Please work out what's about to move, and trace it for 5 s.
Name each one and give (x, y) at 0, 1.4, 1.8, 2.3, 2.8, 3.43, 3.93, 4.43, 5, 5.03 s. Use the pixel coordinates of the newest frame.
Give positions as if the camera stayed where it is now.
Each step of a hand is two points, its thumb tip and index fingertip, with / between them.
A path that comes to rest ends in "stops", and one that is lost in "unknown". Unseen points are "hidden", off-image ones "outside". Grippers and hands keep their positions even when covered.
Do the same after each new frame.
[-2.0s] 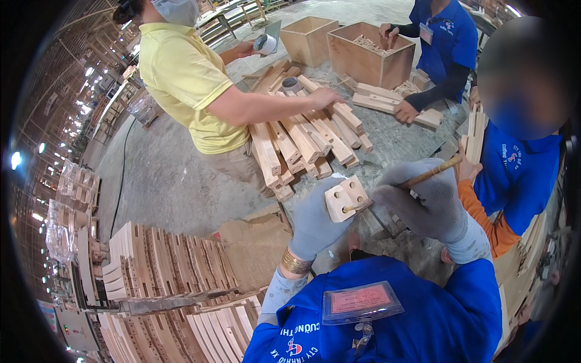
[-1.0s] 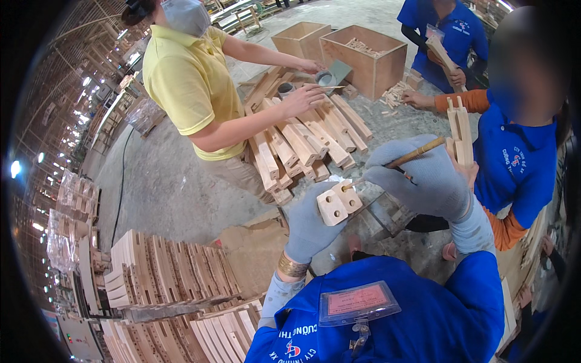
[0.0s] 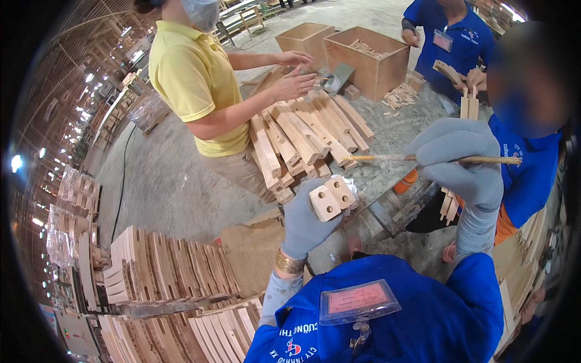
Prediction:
thin wooden glue stick: (434, 159) hidden (292, 222) hidden hidden hidden hidden hidden (301, 132) (297, 139)
pair of drilled wooden rails: (332, 199) (229, 244) (225, 243) (229, 247) (226, 238) (224, 239) (226, 230) (227, 229) (223, 219) (223, 221)
left hand: (346, 210)/(327, 184) (223, 264)/(214, 247) (206, 268)/(201, 230) (200, 260)/(196, 242) (205, 247)/(195, 243) (201, 242)/(191, 240) (204, 237)/(193, 234) (203, 237)/(195, 234) (187, 237)/(191, 223) (187, 240)/(191, 226)
right hand: (431, 176)/(422, 153) (287, 258)/(271, 221) (302, 262)/(281, 224) (348, 171)/(341, 171) (351, 74)/(350, 73) (332, 80)/(336, 84) (343, 81)/(341, 83) (355, 84)/(351, 82) (316, 109)/(309, 115) (311, 115)/(304, 122)

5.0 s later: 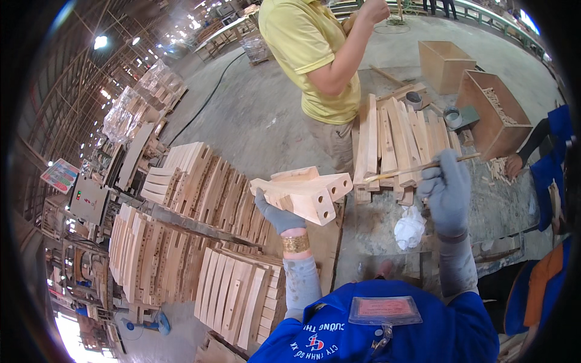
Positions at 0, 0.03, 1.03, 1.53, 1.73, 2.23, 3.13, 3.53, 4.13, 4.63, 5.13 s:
thin wooden glue stick: (422, 167) (416, 172) (356, 229) (355, 230) (347, 233) (346, 242) (326, 255) (333, 251) (343, 269) (503, 137) (458, 117)
pair of drilled wooden rails: (301, 192) (300, 194) (273, 230) (276, 227) (277, 227) (276, 226) (276, 224) (276, 220) (279, 221) (275, 221) (281, 215)
left hand: (258, 190)/(269, 179) (257, 193)/(267, 181) (231, 235)/(240, 219) (234, 232)/(241, 217) (235, 230)/(243, 216) (234, 230)/(243, 216) (232, 230)/(245, 212) (233, 228)/(244, 211) (237, 226)/(248, 212) (242, 226)/(246, 216) (275, 208)/(259, 202)
right hand: (447, 155)/(437, 156) (440, 160)/(430, 160) (349, 223)/(347, 219) (356, 223)/(353, 221) (336, 232)/(336, 227) (329, 241)/(330, 235) (307, 265)/(299, 256) (313, 263)/(306, 251) (330, 267)/(319, 256) (502, 136)/(501, 132) (457, 116)/(457, 114)

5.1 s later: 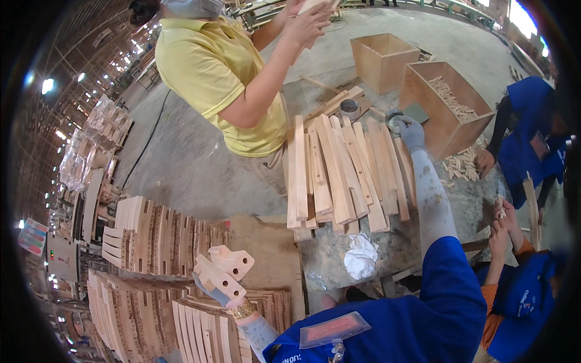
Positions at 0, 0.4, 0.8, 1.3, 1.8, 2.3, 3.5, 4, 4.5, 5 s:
thin wooden glue stick: (399, 121) (400, 121) (404, 133) (313, 297) (285, 344) (308, 330) (301, 358) (483, 291) (475, 249) hidden
pair of drilled wooden rails: (223, 270) (230, 263) (232, 259) (229, 275) (225, 289) (223, 285) (228, 284) (361, 239) (434, 199) (442, 202)
left hand: (216, 266)/(199, 262) (228, 255)/(217, 256) (227, 256)/(221, 255) (197, 273)/(206, 257) (193, 285)/(200, 267) (191, 284)/(197, 268) (191, 282)/(196, 265) (361, 246)/(371, 224) (446, 194)/(428, 182) (328, 220)/(340, 201)
right hand: (399, 120)/(398, 117) (399, 121)/(401, 121) (417, 137)/(413, 134) (328, 295)/(318, 290) (283, 349)/(277, 342) (322, 333)/(315, 326) (316, 361)/outside (468, 300)/(470, 285) (443, 283)/(451, 275) (363, 227)/(367, 211)

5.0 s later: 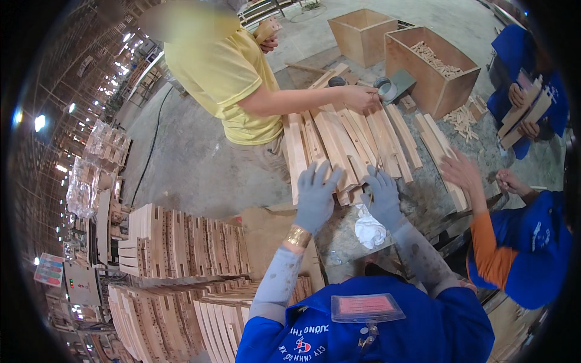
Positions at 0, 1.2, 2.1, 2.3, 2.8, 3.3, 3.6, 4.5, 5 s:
thin wooden glue stick: hidden (407, 159) (350, 250) (353, 263) (422, 172) hidden hidden hidden (446, 208)
pair of drilled wooden rails: hidden (303, 263) (302, 239) (308, 242) (307, 227) (312, 229) (311, 228) (310, 225) (345, 237)
left hand: (331, 191)/(340, 169) (209, 243)/(195, 201) (318, 242)/(274, 203) (327, 251)/(300, 204) (325, 240)/(295, 209) (330, 241)/(301, 210) (334, 243)/(303, 210) (331, 236)/(310, 206) (362, 247)/(343, 219)
right hand: (367, 194)/(369, 178) (371, 211)/(388, 152) (320, 240)/(327, 226) (327, 251)/(329, 239) (409, 174)/(407, 165) (380, 101)/(381, 98) (382, 91)/(386, 86) (416, 97)/(410, 95) (439, 191)/(440, 200)

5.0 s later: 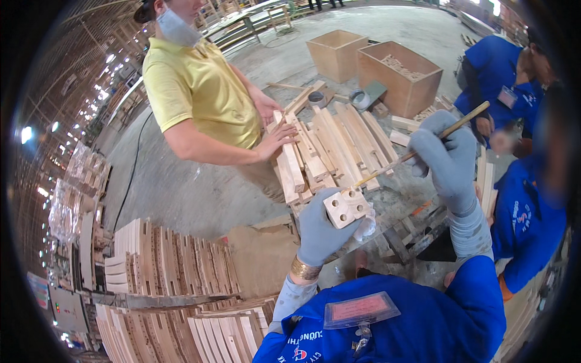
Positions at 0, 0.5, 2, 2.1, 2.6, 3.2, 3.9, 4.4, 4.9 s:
thin wooden glue stick: (425, 143) (418, 168) (443, 174) (440, 171) (407, 173) (450, 152) (361, 102) (374, 107) (395, 90)
pair of drilled wooden rails: (346, 208) (357, 213) (356, 211) (356, 211) (357, 211) (350, 204) (338, 204) (342, 203) (348, 189)
left hand: (362, 216)/(342, 192) (369, 222)/(351, 197) (369, 219)/(351, 196) (370, 219)/(352, 195) (371, 219)/(355, 197) (364, 214)/(341, 192) (355, 214)/(330, 187) (355, 211)/(336, 184) (363, 200)/(337, 175)
right hand: (416, 130)/(419, 141) (392, 175)/(398, 171) (415, 186)/(412, 173) (413, 183)/(409, 170) (384, 191)/(371, 185) (433, 158)/(425, 143) (362, 100)/(364, 101) (373, 103)/(371, 103) (402, 78)/(400, 86)

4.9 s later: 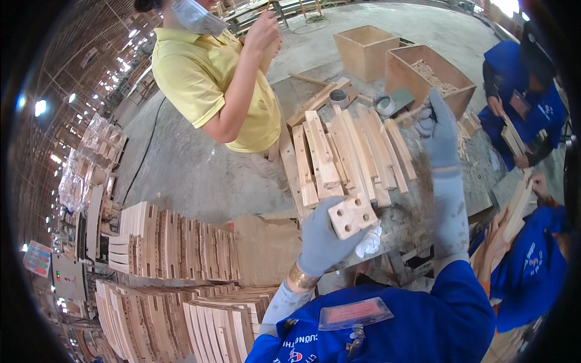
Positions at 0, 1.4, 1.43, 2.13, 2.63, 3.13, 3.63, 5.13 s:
thin wooden glue stick: (422, 109) (421, 211) (422, 212) (408, 236) (438, 206) (355, 238) (254, 278) (392, 119)
pair of drilled wooden rails: (352, 216) (364, 225) (364, 224) (360, 226) (303, 232) (224, 273) (163, 273) (261, 245)
left hand: (367, 230)/(343, 200) (376, 236)/(357, 210) (376, 236)/(356, 210) (374, 236)/(355, 212) (323, 236)/(289, 214) (163, 302)/(146, 264) (199, 302)/(178, 262) (229, 245)/(239, 228)
right hand: (432, 96)/(428, 105) (398, 213)/(404, 210) (395, 217)/(402, 212) (376, 257)/(382, 247) (415, 263)/(421, 236) (311, 270)/(334, 244) (247, 328)/(241, 279) (400, 120)/(396, 116)

